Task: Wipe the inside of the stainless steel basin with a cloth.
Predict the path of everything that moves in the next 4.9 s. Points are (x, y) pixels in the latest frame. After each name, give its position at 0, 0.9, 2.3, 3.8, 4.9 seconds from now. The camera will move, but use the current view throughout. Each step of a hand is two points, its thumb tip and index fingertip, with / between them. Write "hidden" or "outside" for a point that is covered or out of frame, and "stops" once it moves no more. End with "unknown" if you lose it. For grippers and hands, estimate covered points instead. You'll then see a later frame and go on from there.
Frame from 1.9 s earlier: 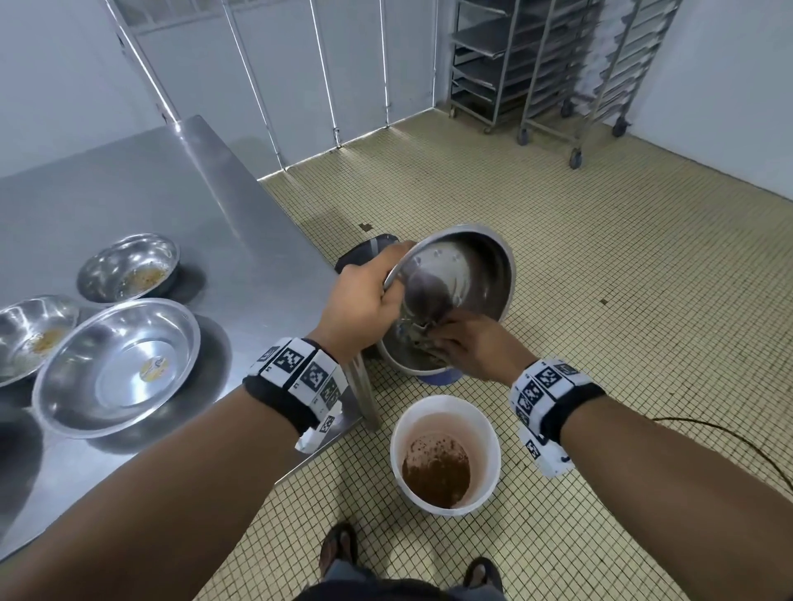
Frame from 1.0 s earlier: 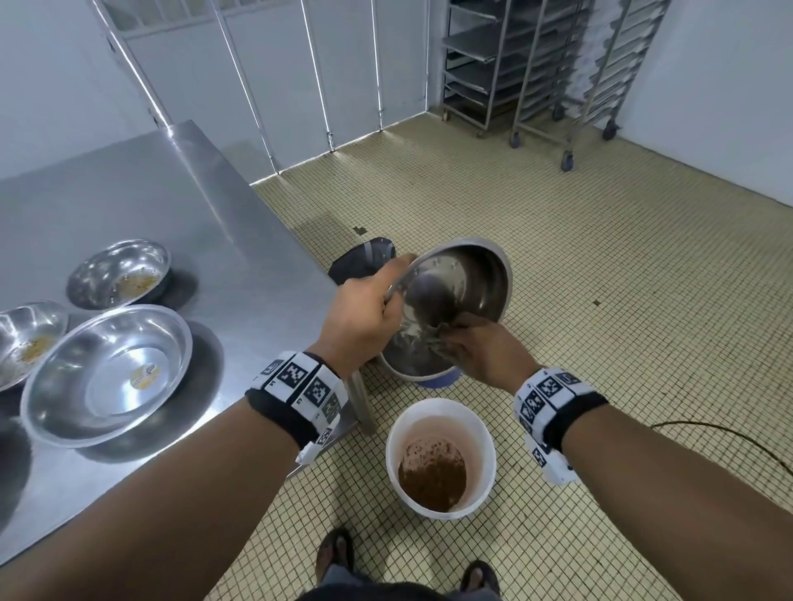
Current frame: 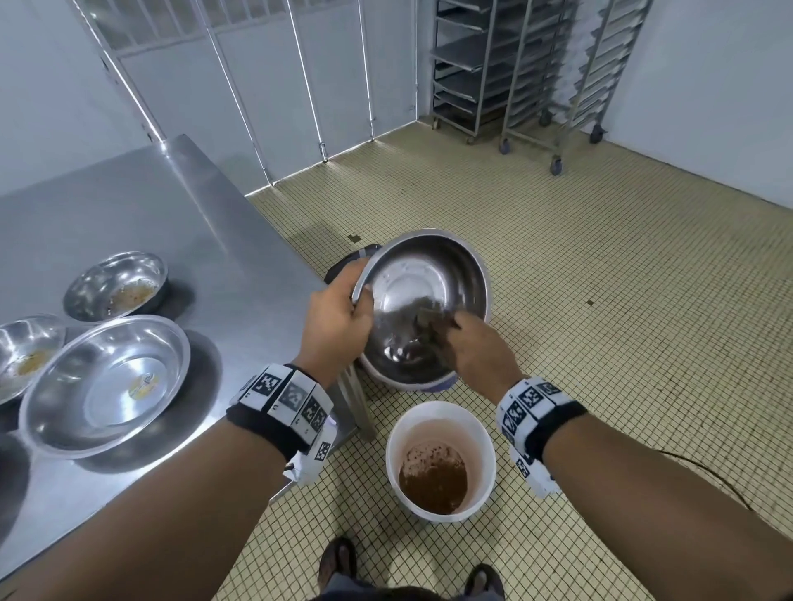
stainless steel basin: (421, 307) (432, 316) (431, 303) (407, 268) (432, 290)
grey-brown cloth: (432, 327) (392, 328) (421, 316) (460, 326) (451, 212)
left hand: (366, 286)/(379, 261) (372, 291)/(388, 274) (375, 284)/(382, 258) (343, 256)/(350, 226) (364, 253)/(378, 236)
right hand: (438, 336)/(438, 337) (399, 346)/(385, 334) (426, 319)/(420, 306) (453, 356)/(448, 340) (467, 217)/(458, 188)

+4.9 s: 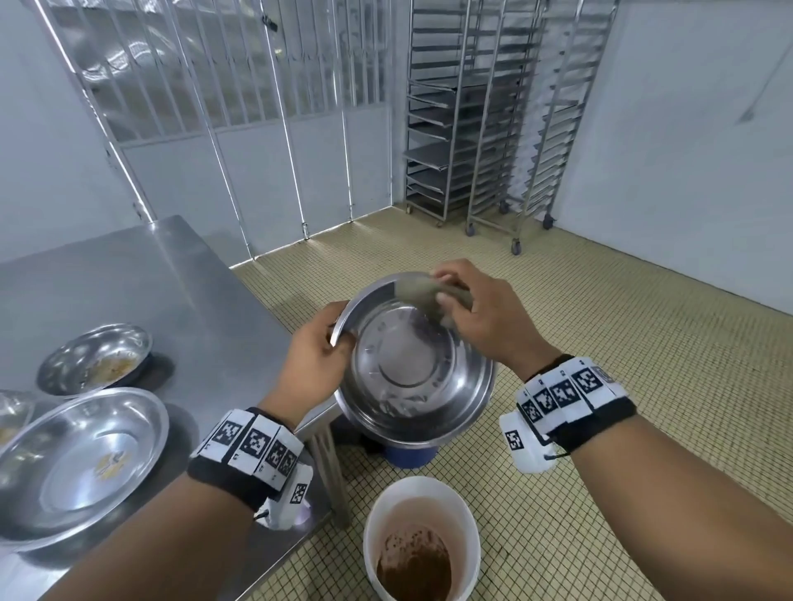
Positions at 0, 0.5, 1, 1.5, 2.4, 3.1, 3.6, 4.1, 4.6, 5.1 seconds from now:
stainless steel basin: (413, 359) (422, 365) (423, 387) (422, 406) (428, 382) (433, 348) (430, 339) (433, 331) (435, 346) (432, 332)
grey-brown cloth: (428, 294) (443, 313) (440, 329) (456, 359) (467, 340) (485, 334) (482, 327) (486, 323) (480, 308) (484, 302)
left hand: (353, 327)/(366, 312) (359, 328)/(379, 313) (364, 348)/(383, 332) (385, 353)/(399, 342) (387, 335)/(398, 328) (379, 322)/(387, 312) (377, 303)/(390, 292) (380, 296)/(393, 286) (386, 304)/(399, 298) (375, 306)/(387, 291)
right hand: (441, 298)/(433, 275) (449, 302)/(452, 294) (447, 317)/(458, 306) (453, 361)/(465, 348) (461, 339)/(468, 327) (481, 333)/(489, 322) (481, 325)/(492, 311) (484, 321)/(492, 312) (482, 314)/(487, 299) (482, 301)/(486, 287)

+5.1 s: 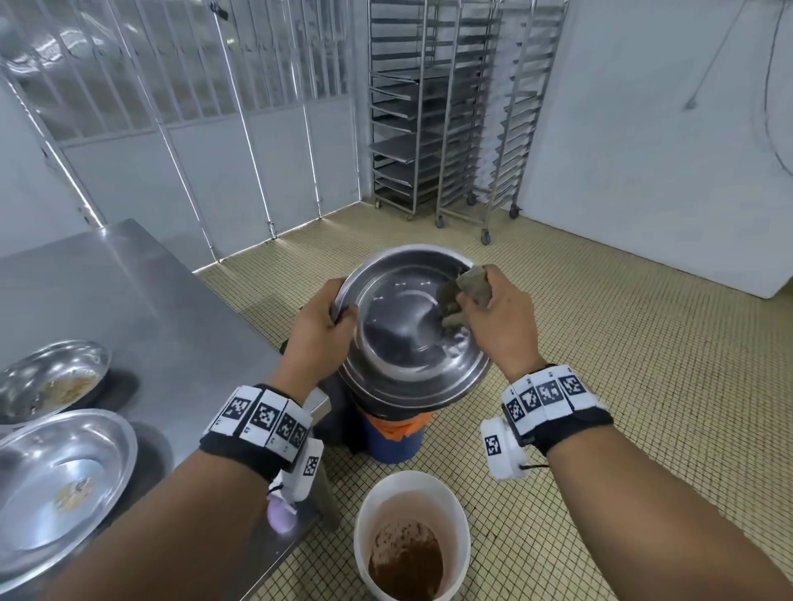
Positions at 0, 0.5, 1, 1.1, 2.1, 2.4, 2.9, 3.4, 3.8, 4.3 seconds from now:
stainless steel basin: (413, 328) (398, 329) (400, 317) (408, 335) (403, 322) (404, 302) (408, 293) (399, 275) (402, 269) (408, 316)
grey-brown cloth: (463, 295) (453, 308) (454, 306) (450, 303) (459, 292) (461, 286) (467, 273) (437, 312) (456, 288) (460, 279)
left hand: (353, 305)/(365, 289) (344, 289)/(360, 288) (342, 280)/(358, 279) (355, 291)/(370, 284) (348, 290)/(355, 275) (344, 277)/(355, 275) (346, 269)/(351, 250) (331, 259)/(333, 243) (330, 258)/(343, 263) (350, 282)/(366, 296)
right hand: (461, 293)/(464, 279) (450, 305)/(459, 296) (452, 310)/(462, 293) (453, 306)/(459, 290) (462, 300)/(467, 279) (458, 287)/(475, 273) (458, 271)/(489, 253) (419, 318)/(462, 289) (443, 288)/(474, 270) (455, 281)/(478, 257)

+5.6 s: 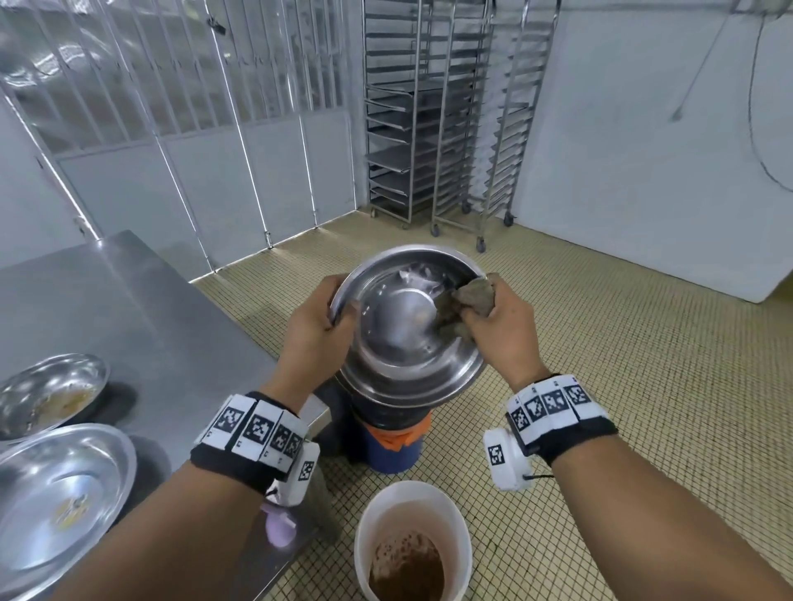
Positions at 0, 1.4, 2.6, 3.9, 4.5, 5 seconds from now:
stainless steel basin: (410, 325) (409, 291) (402, 315) (404, 292) (396, 268) (412, 286)
grey-brown cloth: (463, 304) (463, 276) (462, 293) (448, 312) (425, 326) (464, 271)
left hand: (352, 301)/(361, 283) (349, 262)/(356, 242) (342, 289)/(358, 293) (346, 268)/(360, 258) (329, 257)/(340, 248) (346, 271)/(353, 253)
right hand: (464, 306)/(470, 284) (452, 275)/(480, 258) (451, 288)/(459, 278) (440, 305)/(462, 296) (413, 324)/(445, 314) (456, 258)/(473, 259)

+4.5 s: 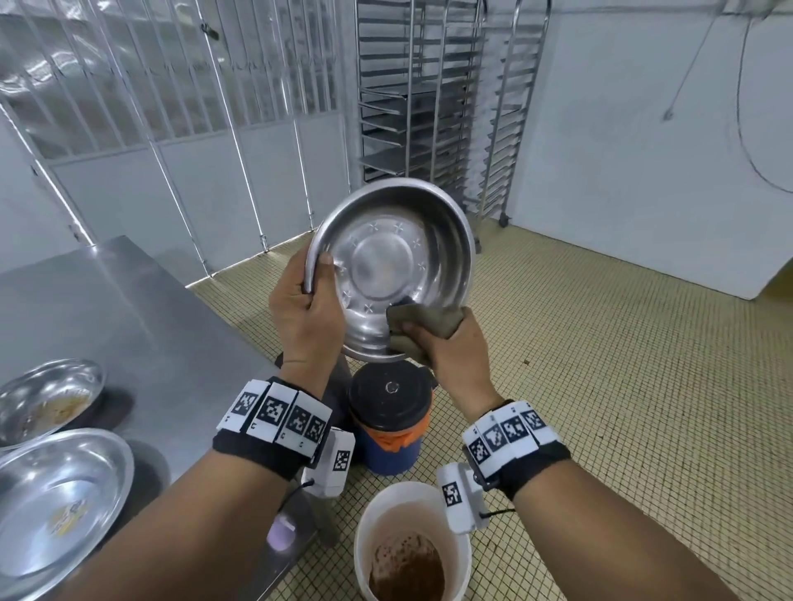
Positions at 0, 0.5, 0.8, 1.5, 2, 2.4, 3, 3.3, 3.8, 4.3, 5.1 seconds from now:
stainless steel basin: (390, 268) (406, 285) (400, 314) (396, 288) (393, 286) (399, 320) (407, 316) (407, 318) (412, 315) (405, 339) (403, 301)
grey-brown cloth: (420, 325) (457, 270) (440, 270) (446, 296) (445, 295) (447, 290) (453, 285) (456, 300) (457, 284) (450, 297) (450, 306)
left hand: (323, 257)/(334, 249) (340, 271)/(347, 254) (355, 272)/(369, 256) (336, 263)/(350, 264) (328, 265)/(343, 259) (348, 279)/(357, 261) (353, 283)/(370, 282) (354, 284)/(371, 276) (356, 283)/(373, 285) (364, 290)/(377, 281) (349, 274)/(364, 274)
right hand: (408, 323)/(439, 313) (449, 257)/(466, 258) (451, 273)/(445, 256) (450, 294)/(466, 284) (444, 289)/(447, 285) (450, 296)/(452, 274) (455, 281)/(461, 269) (459, 298)/(464, 287) (461, 281)/(465, 268) (447, 305)/(449, 285) (447, 300)/(463, 292)

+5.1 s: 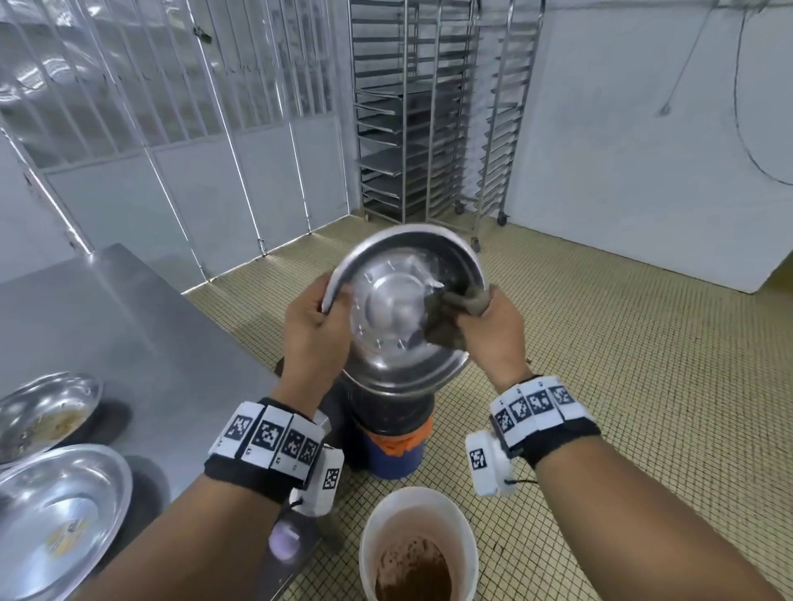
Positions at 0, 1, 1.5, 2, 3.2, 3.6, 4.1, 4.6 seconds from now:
stainless steel basin: (404, 309) (395, 310) (390, 293) (378, 348) (364, 401) (367, 414) (371, 427) (367, 420)
grey-brown cloth: (452, 312) (456, 285) (438, 322) (431, 323) (424, 392) (400, 389) (380, 404) (383, 392)
left hand: (348, 283)/(363, 283) (341, 283)/(353, 265) (323, 273)/(335, 266) (343, 267)/(368, 298) (332, 346)/(336, 381) (340, 358)/(343, 391) (337, 363)/(336, 399) (333, 360)/(343, 388)
right hand: (450, 306)/(465, 297) (447, 289)/(459, 260) (439, 314)/(452, 309) (423, 324)/(428, 301) (422, 388)/(412, 388) (380, 394)/(384, 394) (382, 363)/(388, 387) (386, 377)/(402, 379)

